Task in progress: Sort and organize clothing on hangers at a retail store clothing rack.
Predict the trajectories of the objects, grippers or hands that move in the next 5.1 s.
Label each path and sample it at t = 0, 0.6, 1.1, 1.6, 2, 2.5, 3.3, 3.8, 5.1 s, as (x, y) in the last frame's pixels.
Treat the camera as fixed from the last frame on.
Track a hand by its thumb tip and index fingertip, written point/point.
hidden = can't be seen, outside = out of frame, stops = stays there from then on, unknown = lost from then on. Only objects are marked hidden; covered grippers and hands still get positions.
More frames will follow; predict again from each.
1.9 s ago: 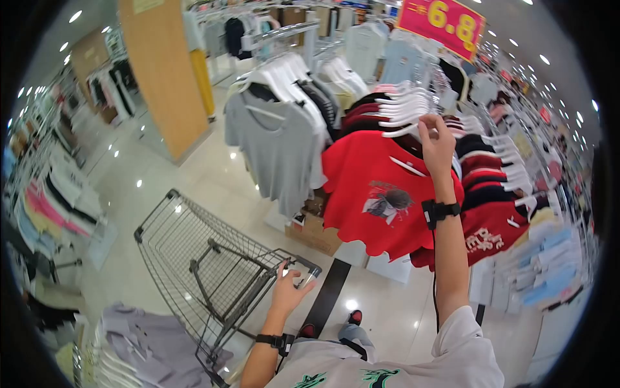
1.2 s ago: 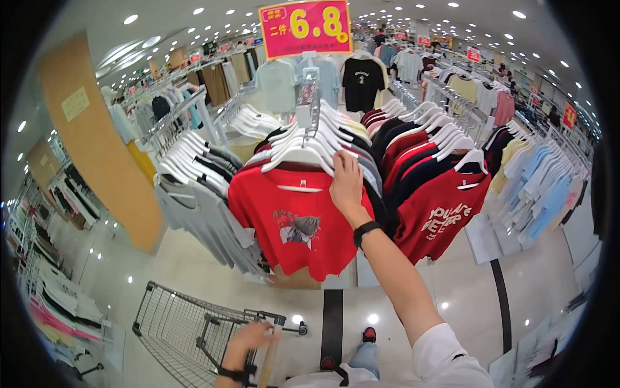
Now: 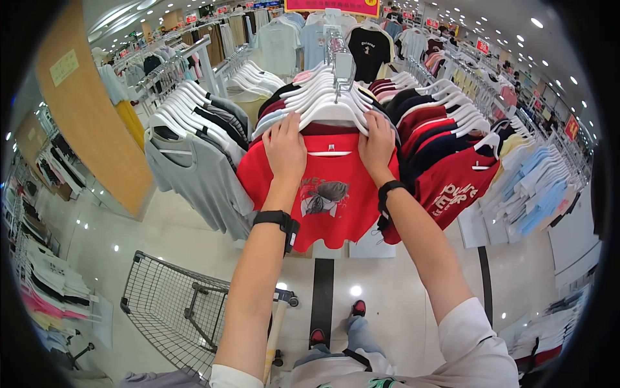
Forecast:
light blue T-shirt: hidden hidden (395, 147) (395, 147) (395, 147) (395, 147) (395, 147) (395, 147) (374, 168)
bunch of hung shirts with bright red graphic tee: (325, 184) (312, 188) (310, 186) (310, 184) (307, 182) (312, 186) (314, 193) (313, 189) (318, 192)
left hand: (297, 131)/(298, 114) (310, 130)/(296, 127) (306, 122)/(297, 121) (305, 122)/(297, 120) (301, 122)/(293, 121) (302, 124)/(299, 120) (300, 123)/(299, 102) (345, 110)/(330, 90) (351, 110)/(333, 91)
right hand: (365, 130)/(365, 117) (365, 137)/(367, 122) (365, 133)/(367, 119) (364, 134)/(369, 118) (367, 131)/(372, 117) (366, 138)/(373, 122) (367, 167)/(379, 138) (370, 161)/(379, 141) (378, 193)/(376, 185)

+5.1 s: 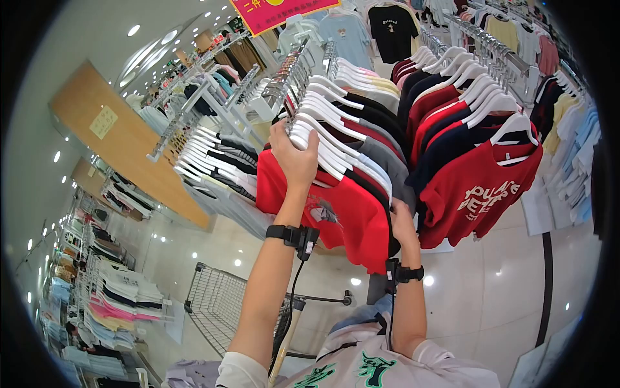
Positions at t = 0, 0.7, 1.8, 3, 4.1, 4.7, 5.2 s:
light blue T-shirt: (380, 175) (385, 179) (397, 182) (437, 192) (422, 318) (340, 311) (306, 284)
white hanger: (331, 120) (331, 120) (331, 120) (420, 108) (475, 303) (342, 280) (288, 239)
bunch of hung shirts with bright red graphic tee: (329, 206) (339, 206) (353, 211) (331, 206) (301, 214) (284, 207) (284, 207)
left hand: (315, 131)/(290, 118) (311, 133)/(292, 122) (316, 131)/(301, 118) (317, 130)/(292, 118) (295, 159)/(272, 130) (295, 273)/(302, 264) (255, 253)/(257, 253)
right hand: (381, 206)/(382, 196) (412, 211)/(415, 206) (435, 215)/(435, 213) (475, 171)/(479, 167) (493, 359)/(502, 342) (426, 320)/(434, 311) (369, 272)/(376, 265)

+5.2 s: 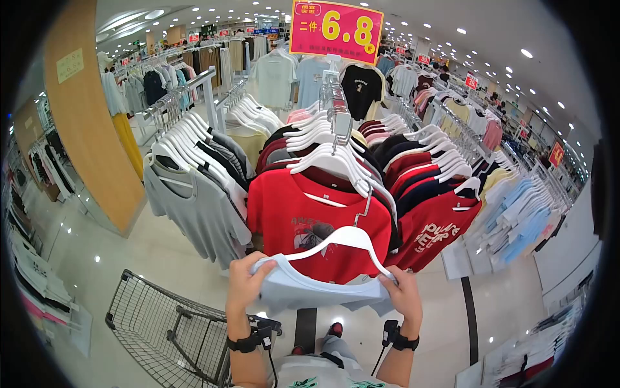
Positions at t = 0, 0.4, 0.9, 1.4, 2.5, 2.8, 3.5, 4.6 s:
light blue T-shirt: (322, 293) (323, 299) (318, 298) (310, 302) (306, 296) (308, 300) (325, 304) (315, 309)
white hanger: (344, 240) (353, 242) (344, 232) (315, 257) (303, 262) (306, 265) (335, 259) (336, 265)
left hand: (276, 260)/(273, 261) (280, 262)/(277, 263) (269, 259)/(266, 260) (297, 270)/(284, 272) (286, 271)/(278, 268) (288, 275)/(279, 272) (269, 283)/(267, 278) (269, 280)/(263, 277)
right hand: (381, 276)/(384, 271) (384, 273)/(386, 269) (375, 260)/(377, 254) (350, 275)/(351, 267) (359, 276)/(360, 272) (358, 280)/(361, 275) (386, 279)/(391, 274) (364, 281)/(367, 278)

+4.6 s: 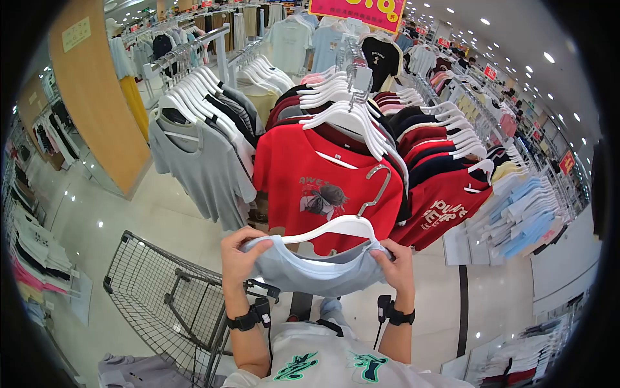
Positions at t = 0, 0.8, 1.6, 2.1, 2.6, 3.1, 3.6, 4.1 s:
light blue T-shirt: (318, 275) (324, 275) (317, 279) (328, 272) (319, 282) (279, 287) (265, 283) (259, 276)
white hanger: (344, 228) (332, 222) (334, 248) (363, 243) (431, 206) (351, 182) (330, 126) (339, 131)
left hand: (271, 239)/(266, 235) (273, 245)/(270, 239) (307, 260)/(304, 252) (267, 243)/(269, 242) (292, 266)/(292, 265) (281, 274)/(280, 272) (245, 270)/(246, 270) (251, 268)/(251, 268)
right hand: (371, 249)/(374, 246) (380, 254)/(382, 250) (347, 254)/(350, 251) (386, 245)/(385, 238) (451, 236)/(448, 227) (385, 171)/(381, 174) (355, 113)/(354, 124) (356, 121)/(357, 123)

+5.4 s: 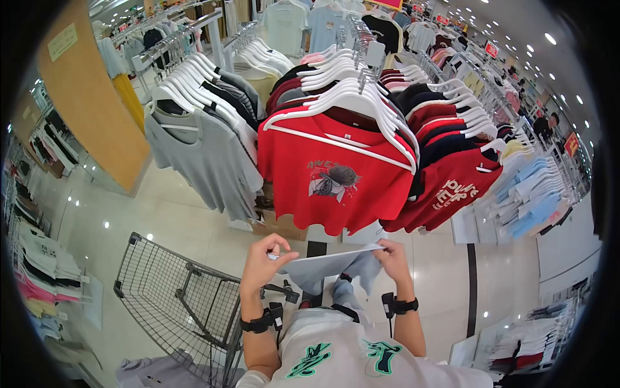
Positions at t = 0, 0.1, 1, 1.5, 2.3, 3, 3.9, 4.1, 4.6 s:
light blue T-shirt: (331, 268) (336, 267) (347, 263) (335, 272) (350, 245) (165, 296) (228, 302) stops
left hand: (296, 250)/(287, 249) (297, 255)/(288, 251) (300, 233)/(304, 231) (351, 256)/(350, 239) (327, 269)/(325, 240) (168, 292)/(163, 288) (195, 268)/(197, 266) (256, 232)/(263, 233) (299, 267)/(299, 268)
right hand: (368, 253)/(368, 255) (379, 247)/(380, 246) (402, 269)/(405, 264) (377, 252)/(378, 221) (346, 257)/(344, 246) (360, 246)/(355, 246) (367, 237)/(362, 237) (395, 233)/(390, 235) (445, 234)/(442, 231)

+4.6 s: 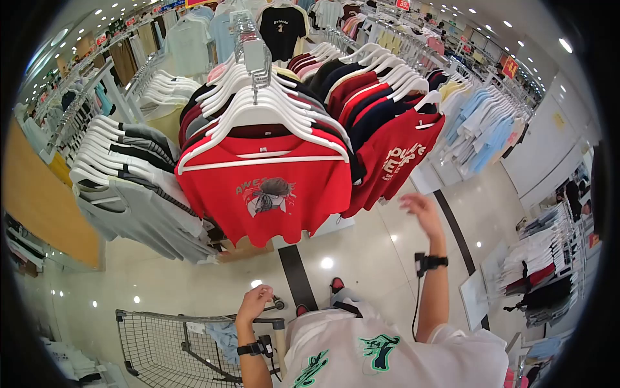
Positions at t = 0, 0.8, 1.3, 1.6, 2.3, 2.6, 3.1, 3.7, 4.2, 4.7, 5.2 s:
dark red T-shirt with white lettering: (399, 157) (394, 156) (420, 185) (426, 246) (327, 281) (290, 277) (283, 286) (276, 291) (266, 294) (277, 310) (264, 305)
white hanger: (430, 99) (429, 100) (458, 150) (461, 222) (315, 249) (272, 266) (241, 278) (239, 296) (234, 293) (264, 284) (284, 309)
left hand: (270, 290)/(271, 290) (275, 300)/(273, 300) (275, 296)/(274, 297) (272, 290)/(273, 287) (277, 289)/(276, 284) (237, 301)/(235, 298) (236, 300)/(234, 298) (232, 300)/(231, 292) (216, 310)/(206, 297) (251, 305)/(247, 298) (278, 305)/(277, 295)
right hand: (402, 207)/(398, 204) (435, 119)/(438, 121) (474, 162)/(478, 168) (475, 219)/(478, 220) (367, 236)/(372, 228) (353, 233)/(349, 231) (323, 248)/(324, 248) (316, 261)/(316, 256) (317, 257)/(314, 254) (316, 284)/(312, 277) (288, 301)/(288, 290)

